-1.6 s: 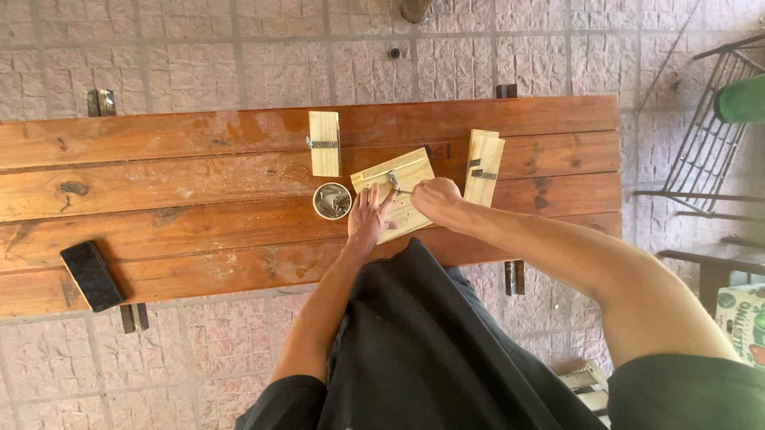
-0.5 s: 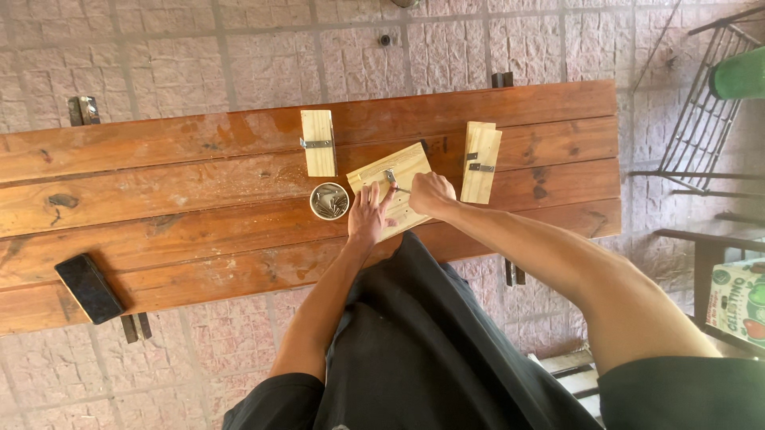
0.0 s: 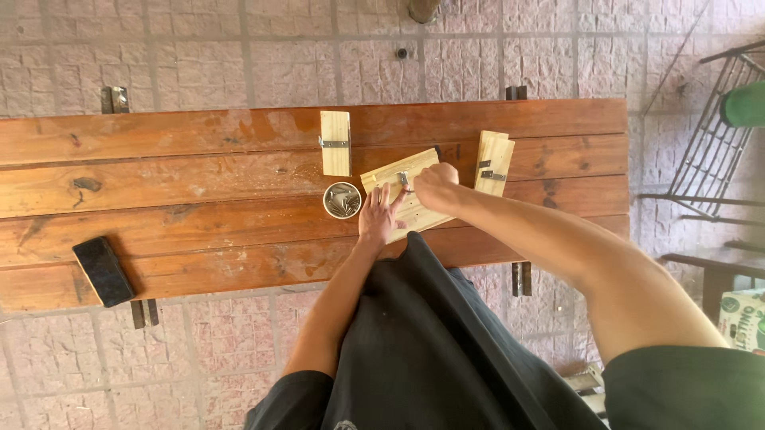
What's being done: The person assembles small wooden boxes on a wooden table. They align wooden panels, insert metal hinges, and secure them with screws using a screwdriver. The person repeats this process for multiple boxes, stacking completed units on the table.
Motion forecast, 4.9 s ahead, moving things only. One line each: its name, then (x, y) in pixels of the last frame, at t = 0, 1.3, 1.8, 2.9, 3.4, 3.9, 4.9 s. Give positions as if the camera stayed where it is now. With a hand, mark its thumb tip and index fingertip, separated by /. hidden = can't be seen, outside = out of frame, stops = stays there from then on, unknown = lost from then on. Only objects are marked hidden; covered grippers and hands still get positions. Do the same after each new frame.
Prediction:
black and yellow screwdriver: (414, 183) (423, 223) (435, 208) (434, 204) (435, 204) (430, 177) (422, 177)
left hand: (407, 227)/(408, 188) (346, 209)/(341, 207) (382, 200)/(378, 199) (402, 176)/(400, 177) stops
right hand: (429, 191)/(434, 194) (426, 236)/(428, 230) (437, 217)/(440, 212) (442, 213)/(444, 210) (442, 214)/(445, 212) (447, 179)/(445, 180) (442, 177)/(437, 178)

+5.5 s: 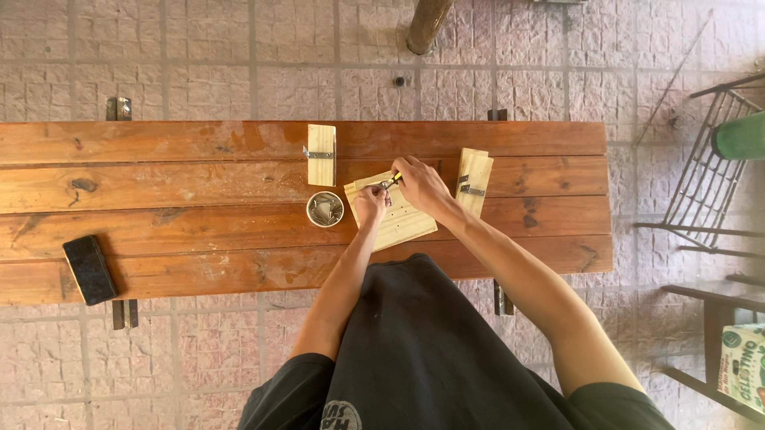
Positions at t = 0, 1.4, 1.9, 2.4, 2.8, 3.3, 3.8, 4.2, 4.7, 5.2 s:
left hand: (385, 191)/(388, 192) (379, 197)/(384, 192) (371, 194)/(377, 194) (408, 178)/(404, 171) (413, 179)/(404, 166) (403, 176)/(412, 166) (394, 177)/(416, 163) (406, 177)/(414, 166) (416, 179)/(408, 170) (413, 171)/(409, 163)
right hand: (400, 182)/(397, 171) (386, 188)/(401, 180) (382, 183)/(397, 184) (386, 183)/(393, 174) (393, 178)/(392, 176) (389, 186)/(396, 182) (389, 186)/(395, 181) (391, 178)/(399, 177) (402, 175)/(401, 184) (392, 174)/(397, 177)

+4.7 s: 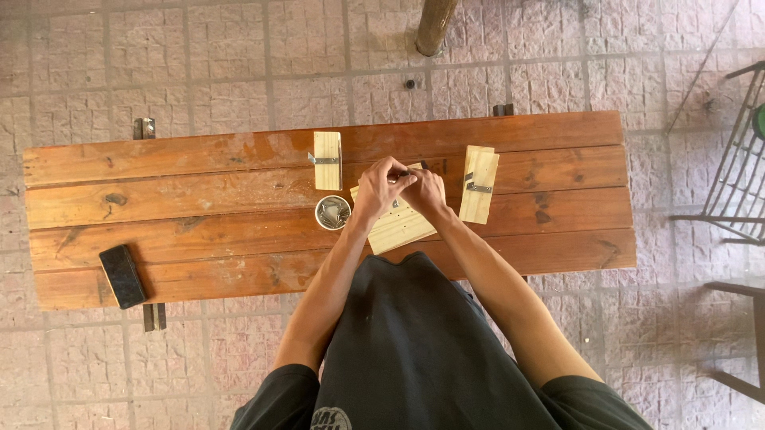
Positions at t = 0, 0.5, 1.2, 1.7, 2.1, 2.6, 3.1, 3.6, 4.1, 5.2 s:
black and yellow screwdriver: (404, 176) (404, 174) (403, 175) (408, 175) (414, 182) (403, 187) (407, 187) (393, 191) hidden (397, 189)
left hand: (414, 179)/(406, 171) (409, 171)/(406, 164) (410, 181)/(410, 174) (422, 182)/(413, 172) (410, 181)/(406, 163) (387, 219)/(392, 200) (387, 220)/(394, 198) (390, 224)/(394, 199) stops
right hand: (402, 176)/(403, 185) (394, 175)/(400, 178) (393, 193)/(398, 183) (406, 178)/(403, 190) (406, 192)/(409, 186) (416, 194)/(416, 192) (410, 186)/(423, 194) (409, 198)/(413, 204) (402, 192)/(408, 200) (410, 191)/(412, 191)

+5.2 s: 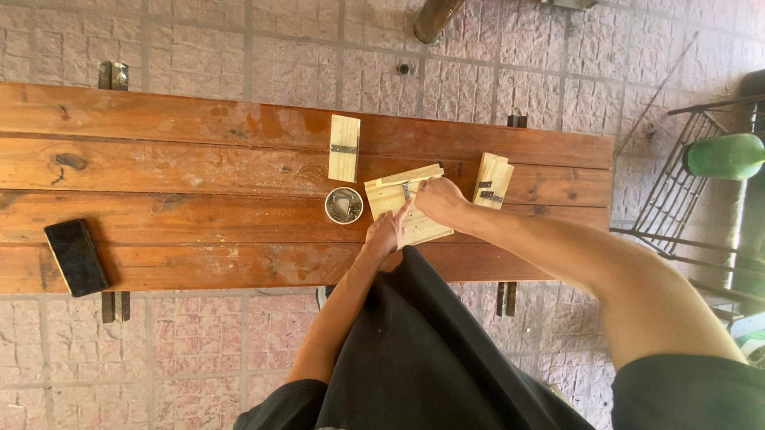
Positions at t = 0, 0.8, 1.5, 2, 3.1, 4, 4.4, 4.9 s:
black and yellow screwdriver: (417, 193) (421, 191) (430, 204) hidden (432, 207) (431, 197) (426, 203) (438, 218)
right hand: (432, 197)/(433, 197) (424, 192)/(434, 193) (426, 197)/(430, 206) (414, 200)/(417, 206) (422, 195)/(429, 217) (433, 210)/(442, 208) (425, 212)/(437, 218) (415, 206)/(432, 212)

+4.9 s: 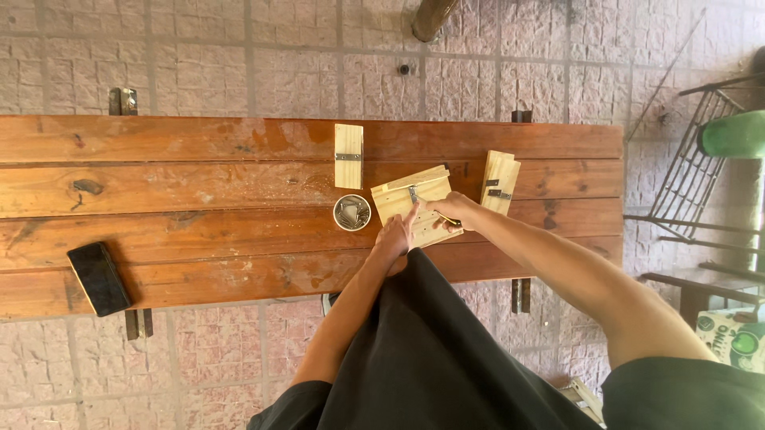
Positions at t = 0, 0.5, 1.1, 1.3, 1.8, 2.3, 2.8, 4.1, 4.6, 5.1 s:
black and yellow screwdriver: (445, 219) (442, 212) (439, 205) (430, 195) (429, 190) (438, 202) (426, 196) (421, 192) (446, 202) (460, 214)
right hand: (421, 208)/(438, 212) (418, 209)/(426, 215) (433, 201)/(436, 215) (444, 204)/(449, 206) (434, 198)/(442, 197) (435, 195)/(437, 211) (445, 203)/(449, 208) (433, 195)/(436, 196) (445, 207)/(454, 222) (458, 219)/(462, 223)

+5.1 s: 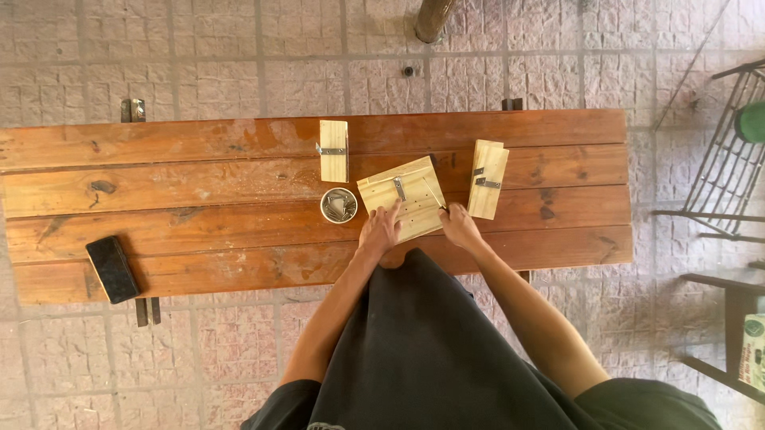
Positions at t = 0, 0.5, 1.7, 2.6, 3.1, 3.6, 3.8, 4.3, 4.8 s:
square wooden panel with attached side piece: (402, 201) (402, 204) (406, 201) (420, 196) (406, 197) stops
left hand: (400, 224)/(400, 200) (392, 226)/(383, 206) (392, 225)/(381, 203) (389, 179)/(379, 177) (380, 208)/(374, 193) (380, 202)/(372, 200) (383, 202)/(376, 200) (381, 202)/(374, 193) (383, 200)/(371, 190)
right hand: (439, 211)/(445, 216) (439, 215)/(441, 225) (451, 218)/(452, 227) (447, 210)/(443, 217) (436, 199)/(432, 208) (448, 213)/(455, 213) (446, 221)/(456, 215) (487, 207)/(493, 208) (484, 200)/(495, 197)

